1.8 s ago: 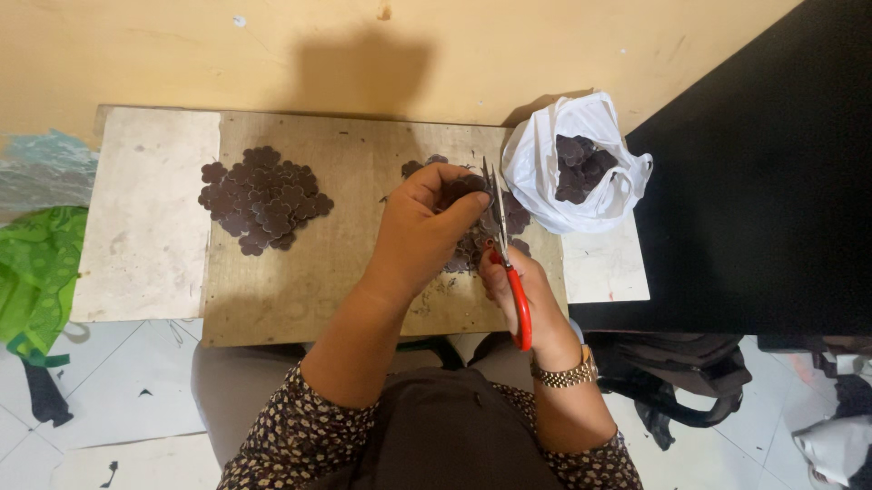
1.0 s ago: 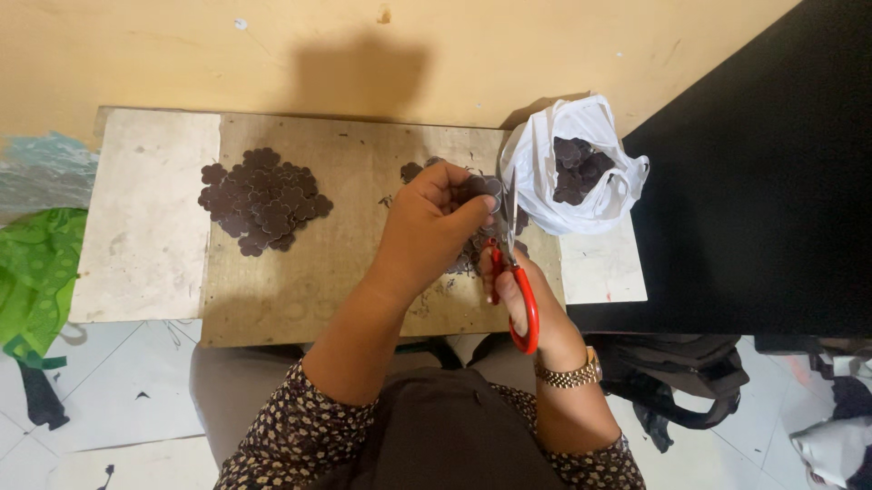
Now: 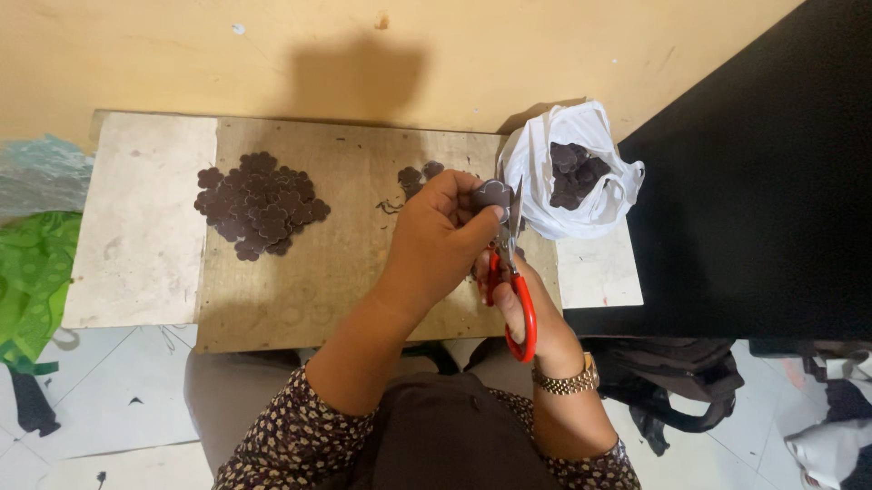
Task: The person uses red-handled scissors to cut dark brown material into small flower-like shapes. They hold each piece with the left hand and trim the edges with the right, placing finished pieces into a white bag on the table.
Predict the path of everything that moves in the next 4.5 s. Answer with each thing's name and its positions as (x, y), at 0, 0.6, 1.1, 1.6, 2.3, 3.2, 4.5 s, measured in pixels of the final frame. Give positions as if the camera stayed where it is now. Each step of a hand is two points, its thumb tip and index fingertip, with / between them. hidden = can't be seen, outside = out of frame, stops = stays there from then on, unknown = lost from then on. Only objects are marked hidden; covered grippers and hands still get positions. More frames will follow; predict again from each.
dark brown flower-shaped piece: (492, 201) (492, 200) (488, 202) (486, 204) (484, 210) (488, 217) (491, 222)
left hand: (497, 212)/(492, 197) (495, 210)/(490, 195) (492, 210)/(487, 196) (489, 214)/(483, 197) (490, 218)/(479, 195) (494, 225)/(488, 218) (492, 231)/(483, 225)
right hand: (504, 291)/(478, 275) (507, 280)/(483, 283) (504, 280)/(487, 290) (501, 286)/(488, 294) (502, 294)/(486, 289) (505, 301)/(468, 277) (512, 312)/(474, 277)

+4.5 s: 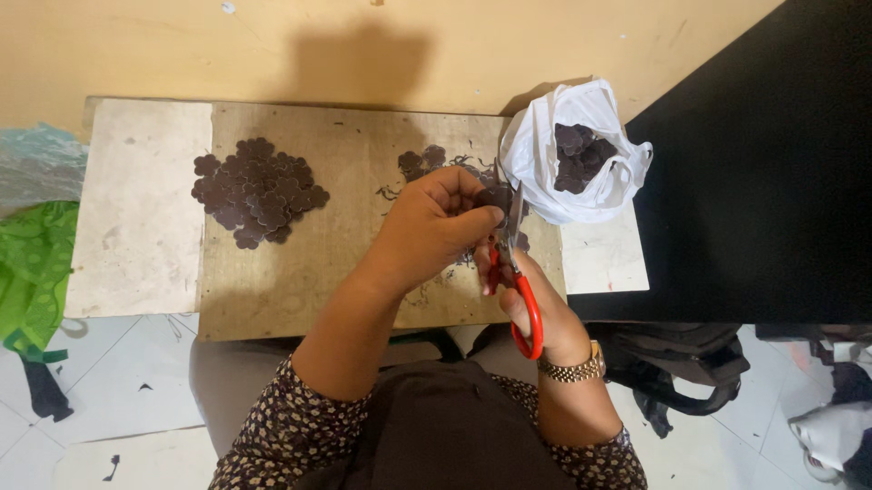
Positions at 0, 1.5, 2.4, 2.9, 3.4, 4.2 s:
left hand: (494, 216)/(484, 210) (500, 212)/(496, 216) (510, 218)/(504, 213) (505, 220)/(500, 221) (498, 222)/(497, 221) (499, 208)/(495, 207)
right hand: (514, 298)/(476, 263) (504, 294)/(476, 249) (519, 297)/(481, 256) (526, 293)/(473, 258) (523, 288)/(477, 273) (514, 262)/(489, 269)

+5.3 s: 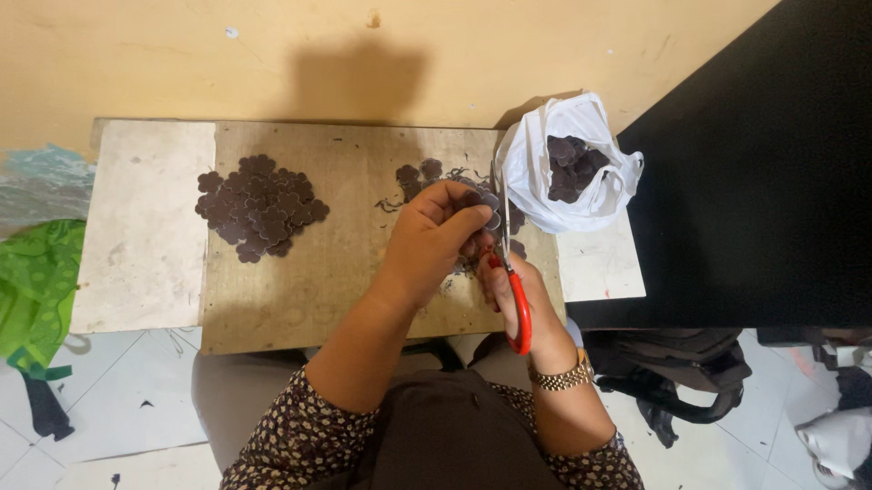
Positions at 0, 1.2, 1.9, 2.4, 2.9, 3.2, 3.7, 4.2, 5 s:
right hand: (499, 272)/(484, 283) (501, 292)/(478, 286) (506, 281)/(481, 274) (504, 284)/(482, 278) (506, 283)/(486, 282) (506, 283)/(493, 287) (505, 281)/(497, 293) (502, 293)/(488, 295) (497, 285)/(490, 292)

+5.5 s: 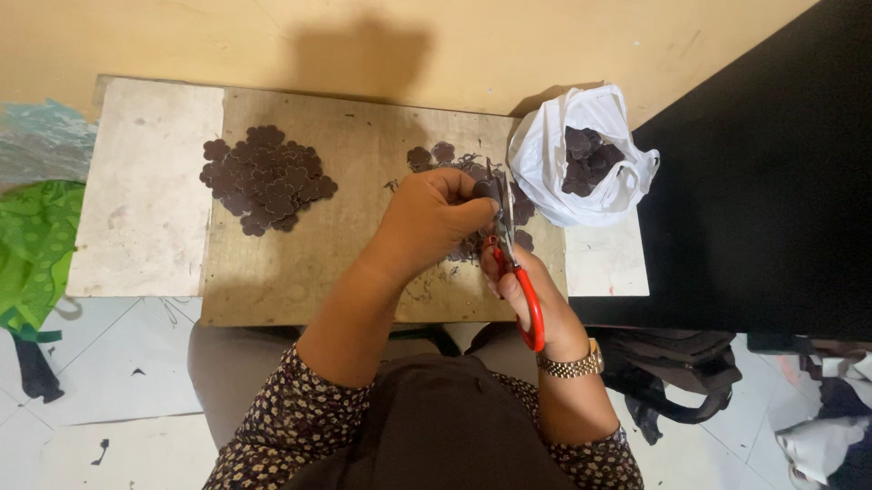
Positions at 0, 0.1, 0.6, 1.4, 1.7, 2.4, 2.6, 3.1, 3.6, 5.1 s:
red-handled scissors: (510, 256) (509, 256) (506, 255) (511, 257) (519, 260) (522, 259) stops
dark brown flower-shaped piece: (485, 199) (485, 199) (489, 201) (495, 204) (502, 202) (504, 205) (504, 205) (513, 205) (511, 204) (515, 217)
left hand: (489, 206)/(485, 209) (489, 205)/(486, 208) (489, 209)/(483, 215) (497, 211)/(494, 214) (502, 211)/(500, 204) (505, 211)/(502, 212) (506, 212)/(503, 213) (511, 212)/(511, 218) (509, 207)/(510, 211) (515, 218)/(508, 218)
right hand: (507, 278)/(494, 280) (509, 279)/(494, 281) (504, 283)/(484, 277) (508, 284)/(481, 262) (522, 293)/(478, 249) (524, 290)/(484, 238) (526, 288)/(481, 247) (528, 293)/(482, 245) (522, 285)/(489, 248) (531, 280)/(491, 254)

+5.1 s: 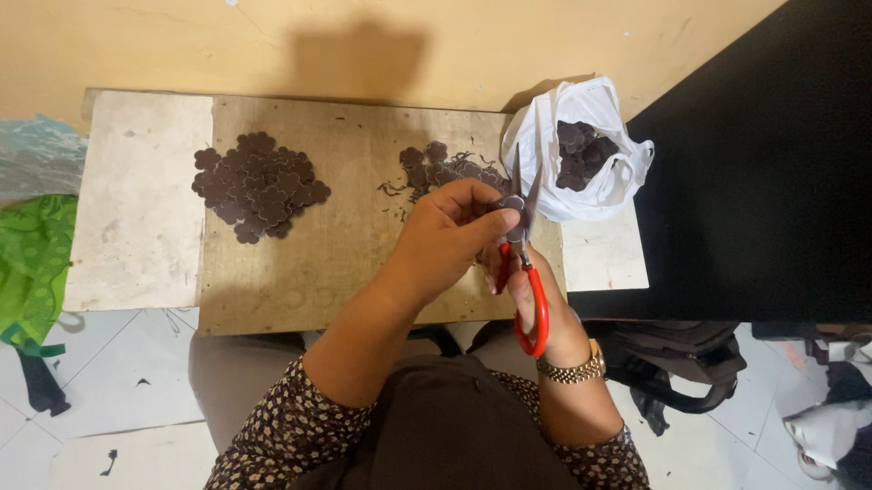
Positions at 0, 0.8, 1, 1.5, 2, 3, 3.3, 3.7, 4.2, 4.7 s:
dark brown flower-shaped piece: (508, 215) (504, 216) (503, 213) (495, 212) (487, 211) (484, 211) (482, 210) (482, 197) stops
left hand: (509, 217)/(502, 216) (500, 216)/(501, 212) (498, 212)/(497, 210) (494, 213)/(491, 210) (491, 208)/(488, 207) (487, 205)/(486, 212) (491, 206)/(488, 209) (483, 206)/(485, 190) (485, 205)/(484, 196) (485, 203)/(483, 185)
right hand: (527, 279)/(487, 253) (525, 277)/(494, 285) (520, 272)/(493, 277) (515, 271)/(492, 273) (513, 269)/(499, 280) (511, 272)/(494, 282) (513, 272)/(494, 283) (504, 266)/(493, 279) (502, 271)/(487, 275) (498, 265)/(487, 278)

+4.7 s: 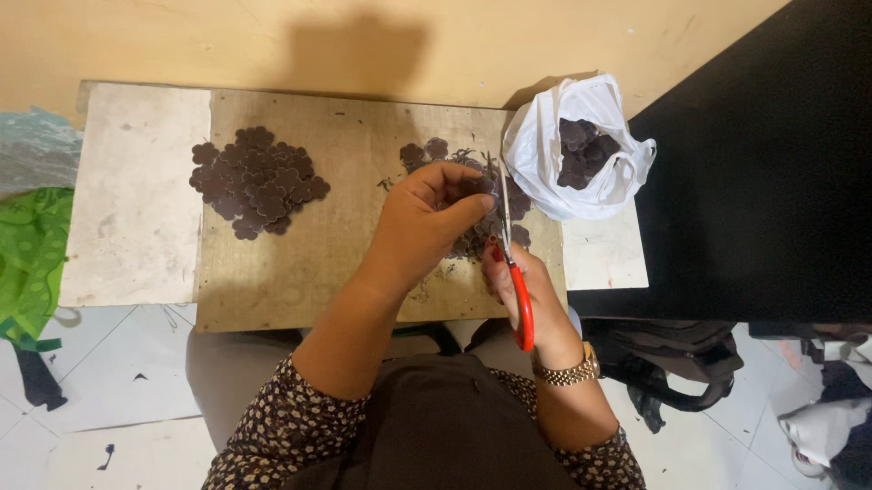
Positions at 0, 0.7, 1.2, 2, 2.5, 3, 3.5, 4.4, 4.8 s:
dark brown flower-shaped piece: (480, 196) (491, 188) (494, 183) (491, 194) (493, 200) (488, 203) (488, 210) (489, 206) (493, 204)
left hand: (486, 201)/(485, 183) (494, 198)/(495, 203) (492, 191)/(498, 193) (492, 202)/(494, 207) (493, 211)/(492, 214) (492, 213)/(490, 218) (489, 221)/(485, 229) (490, 214)/(487, 223) (493, 212)/(490, 215)
right hand: (499, 264)/(487, 277) (507, 264)/(486, 268) (506, 260)/(489, 269) (507, 272)/(490, 278) (513, 287)/(482, 276) (512, 279)/(496, 287) (510, 291)/(476, 272) (510, 281)/(476, 279) (511, 282)/(473, 261)

